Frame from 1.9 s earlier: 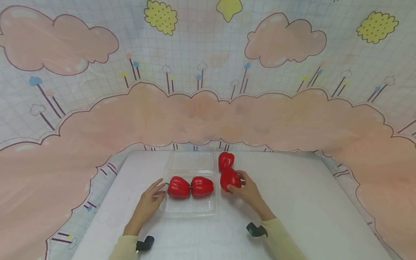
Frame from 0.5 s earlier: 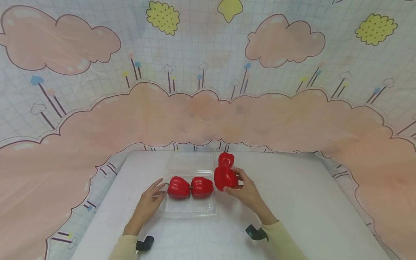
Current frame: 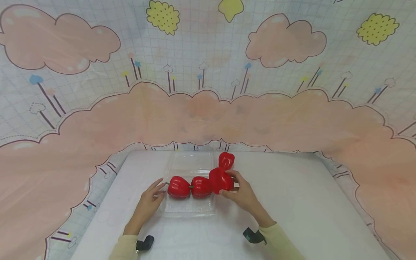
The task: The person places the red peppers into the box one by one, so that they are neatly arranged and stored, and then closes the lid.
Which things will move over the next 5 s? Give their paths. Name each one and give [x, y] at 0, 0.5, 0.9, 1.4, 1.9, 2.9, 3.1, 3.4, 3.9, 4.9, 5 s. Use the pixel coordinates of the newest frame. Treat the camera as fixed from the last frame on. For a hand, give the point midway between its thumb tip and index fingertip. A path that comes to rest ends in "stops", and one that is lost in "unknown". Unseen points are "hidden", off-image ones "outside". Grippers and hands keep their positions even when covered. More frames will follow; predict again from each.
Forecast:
red bell pepper: [221, 181] [214, 184] [209, 186] [203, 189] [198, 192] [188, 197] [187, 198] [185, 199] [182, 199] [178, 200] [178, 200]
right hand: [218, 182] [211, 186] [206, 188] [202, 188] [196, 190] [188, 194] [186, 195] [185, 196] [183, 196] stops

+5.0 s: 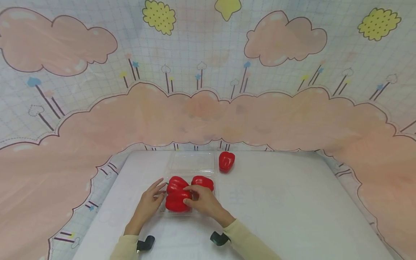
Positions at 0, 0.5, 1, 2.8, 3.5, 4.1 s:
right hand: [180, 196] [178, 198] [178, 199] [176, 200] [181, 198] [190, 188]

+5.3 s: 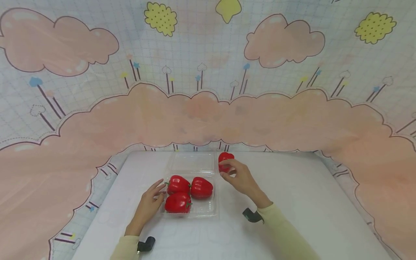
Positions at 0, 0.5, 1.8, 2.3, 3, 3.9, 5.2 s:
red bell pepper: [226, 161] [226, 161] [226, 162] [226, 162] [227, 163] [230, 168] [232, 169]
right hand: [216, 169] [223, 166] [223, 160] [221, 159] [222, 161] [224, 164] [228, 166]

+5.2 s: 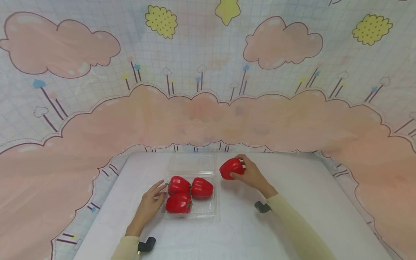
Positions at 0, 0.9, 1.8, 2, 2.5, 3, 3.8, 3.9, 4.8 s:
red bell pepper: [232, 169] [231, 171] [222, 181] [220, 183] [214, 191] [208, 196] [204, 201] stops
right hand: [228, 167] [229, 169] [220, 178] [218, 180] [210, 187] [205, 192] [200, 197] [199, 197] [198, 200]

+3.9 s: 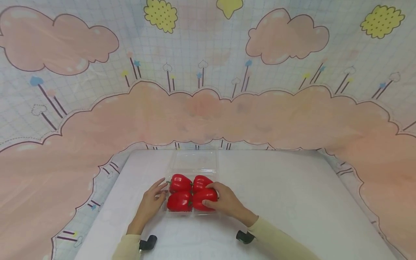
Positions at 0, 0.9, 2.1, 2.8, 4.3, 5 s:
right hand: [200, 195] [200, 199] [201, 200] [204, 193] [218, 167] [216, 164]

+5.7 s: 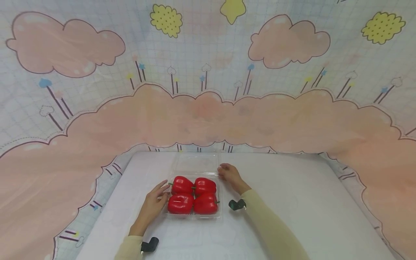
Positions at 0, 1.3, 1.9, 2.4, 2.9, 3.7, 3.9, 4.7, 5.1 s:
left hand: [165, 189] [166, 189] [163, 186] [158, 168] [156, 148] [165, 136] [166, 137] [162, 146] [162, 150]
right hand: [215, 168] [215, 165] [216, 166] [217, 166] [217, 167] [218, 167] [218, 167] [224, 161] [223, 160]

